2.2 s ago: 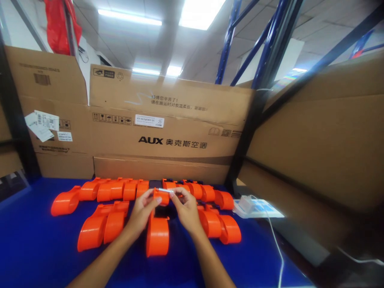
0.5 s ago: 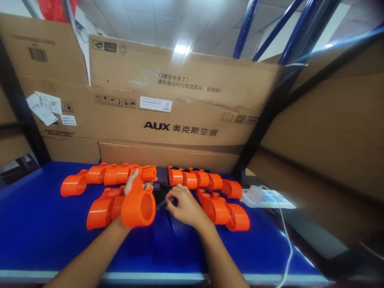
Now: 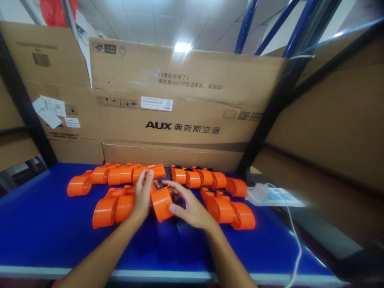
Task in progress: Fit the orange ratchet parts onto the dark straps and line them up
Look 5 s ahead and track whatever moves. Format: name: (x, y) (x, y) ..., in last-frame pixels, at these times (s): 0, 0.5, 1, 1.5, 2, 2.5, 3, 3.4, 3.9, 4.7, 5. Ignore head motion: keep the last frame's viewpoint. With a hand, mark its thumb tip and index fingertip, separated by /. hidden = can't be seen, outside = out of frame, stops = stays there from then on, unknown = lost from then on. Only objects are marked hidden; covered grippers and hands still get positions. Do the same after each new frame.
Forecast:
orange plastic dispenser-shaped part: (161, 201) (161, 203) (73, 214) (81, 212) stops
orange plastic dispenser-shaped part: (178, 175) (178, 175) (178, 175) (178, 175) (178, 175) (178, 175) (178, 175) (174, 175) (178, 170) (152, 196) (155, 202)
left hand: (152, 171)/(155, 169) (163, 215)/(168, 184) (68, 222)/(83, 196) (77, 214)/(89, 192) (119, 213)/(128, 196) (167, 197)/(170, 191) (176, 200)/(178, 201) (174, 193)/(175, 196) (170, 188)/(171, 189) (152, 178)/(157, 176) (157, 177)/(158, 175)
right hand: (169, 203)/(164, 182) (171, 194)/(165, 181) (178, 180)/(175, 175) (173, 190)/(168, 189) (169, 187)/(161, 186) (169, 187)/(163, 186) (186, 183)/(181, 167) (181, 182)/(177, 168) (183, 180)/(180, 164) (161, 210)/(154, 187) (173, 176)/(168, 176)

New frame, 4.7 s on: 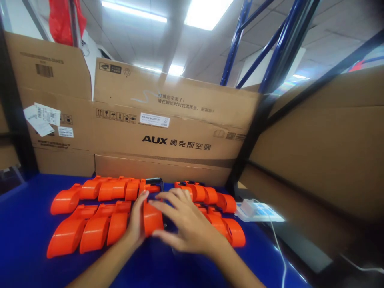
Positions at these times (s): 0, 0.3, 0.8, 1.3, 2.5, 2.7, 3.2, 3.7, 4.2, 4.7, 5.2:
orange plastic dispenser-shaped part: (152, 215) (153, 221) (159, 225) (161, 230) (168, 227) (168, 228) (157, 222) (155, 231) (165, 243) stops
glossy black cover clip: (154, 181) (158, 184) (158, 186) (160, 189) (158, 187) (159, 188) (148, 186) (152, 192) (165, 199) (159, 198) (158, 198)
blue plastic flap: hidden hidden (159, 194) (162, 198) hidden hidden (155, 185) (158, 195) (164, 200) (169, 204) hidden
left hand: (146, 193)/(151, 191) (152, 192)/(152, 189) (155, 195)/(153, 189) (158, 196)/(158, 191) (165, 199)/(158, 185) (163, 197)/(159, 184) (152, 190)/(149, 185) (155, 195)/(154, 190) (166, 206)/(164, 198) (163, 201)/(162, 199) (162, 201)/(162, 199)
right hand: (158, 229)/(151, 204) (167, 191)/(163, 191) (166, 198)/(164, 202) (169, 204)/(173, 210) (169, 199)/(172, 205) (169, 199)/(170, 204) (178, 207)/(172, 203) (175, 209)/(173, 213) (170, 208)/(168, 190) (169, 208)/(166, 204) (169, 209)/(168, 211)

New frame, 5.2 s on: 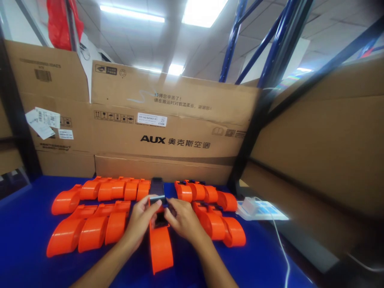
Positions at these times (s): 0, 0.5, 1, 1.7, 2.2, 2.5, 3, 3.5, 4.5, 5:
orange plastic dispenser-shaped part: (161, 243) (158, 236) (162, 237) (161, 239) (160, 242) (159, 243) (155, 244) (154, 243) (140, 235) (142, 238)
glossy black cover clip: (157, 198) (155, 197) (153, 198) (154, 197) (157, 198) (157, 198) (157, 197) (155, 197) (167, 195) (165, 212)
left hand: (160, 201)/(161, 199) (155, 196)/(156, 195) (159, 200)/(159, 195) (161, 200)/(161, 196) (162, 201)/(161, 198) (162, 201)/(161, 198) (161, 201)/(159, 199) (159, 200)/(157, 201) (140, 185)/(142, 206) (144, 188)/(147, 206)
right hand: (167, 208)/(166, 211) (166, 207)/(161, 196) (170, 211)/(161, 196) (169, 211)/(162, 195) (167, 205)/(166, 195) (169, 207)/(165, 196) (179, 197)/(175, 194) (186, 207)/(181, 208) (173, 199)/(171, 193) (164, 212)/(162, 209)

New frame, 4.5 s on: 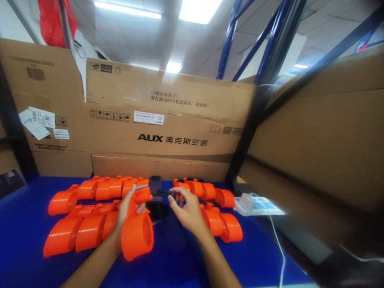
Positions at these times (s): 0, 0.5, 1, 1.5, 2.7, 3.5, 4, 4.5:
orange plastic dispenser-shaped part: (137, 233) (140, 236) (149, 246) (157, 239) (129, 223) (142, 228) (158, 203) (161, 198)
thin metal blade: (142, 187) (145, 188) (158, 198) (162, 193) (168, 191) hidden hidden hidden
glossy black cover clip: (165, 193) (163, 210) hidden hidden hidden hidden hidden hidden
left hand: (137, 184)/(139, 205) (141, 187)/(145, 204) (157, 198)/(158, 197) (159, 200)/(160, 194) (130, 186)/(135, 195) (142, 189)/(144, 196) (159, 209)/(150, 182) (164, 209)/(159, 184)
right hand: (170, 196)/(169, 191) (162, 210)/(160, 206) (162, 201)/(160, 200) (167, 194)/(166, 193) (174, 191)/(172, 191) (159, 209)/(152, 201) (165, 208)/(162, 189) (162, 203)/(167, 180)

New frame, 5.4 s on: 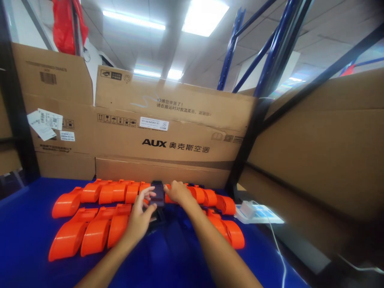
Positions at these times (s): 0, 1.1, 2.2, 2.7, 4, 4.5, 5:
orange plastic dispenser-shaped part: (190, 192) (186, 194) (159, 219) (161, 230) (138, 223) (137, 218) (147, 227)
glossy black cover clip: hidden hidden (157, 183) (159, 188) (139, 179) (139, 179) (153, 187)
blue plastic flap: hidden hidden (159, 197) (163, 197) (144, 180) (145, 180) (159, 192)
left hand: (155, 202)/(153, 188) (158, 202)/(157, 192) (150, 196)/(150, 192) (154, 197)/(154, 192) (134, 185)/(141, 194) (133, 184)/(138, 194) (150, 193)/(151, 193)
right hand: (165, 185)/(171, 187) (189, 201)/(182, 189) (168, 197)/(164, 193) (167, 202)/(167, 205) (165, 204)/(162, 198) (151, 215)/(145, 213) (165, 200)/(162, 187)

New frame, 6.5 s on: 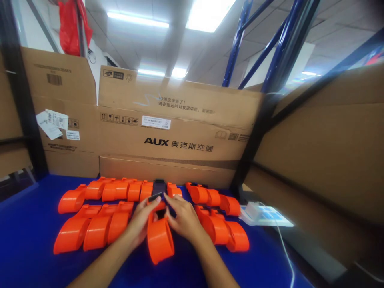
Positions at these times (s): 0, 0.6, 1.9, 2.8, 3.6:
orange plastic dispenser-shaped part: (160, 237) (158, 241) (152, 246) (152, 249) (147, 241)
glossy black cover clip: (155, 196) (155, 197) (157, 198) (158, 199) (168, 214)
left hand: (160, 198)/(160, 197) (162, 199)/(160, 201) (159, 197)/(159, 202) (160, 198)/(161, 203) (151, 191)/(156, 201)
right hand: (169, 208)/(162, 193) (169, 209)/(161, 197) (184, 195)/(179, 195) (167, 207)/(161, 198) (169, 215)/(164, 211)

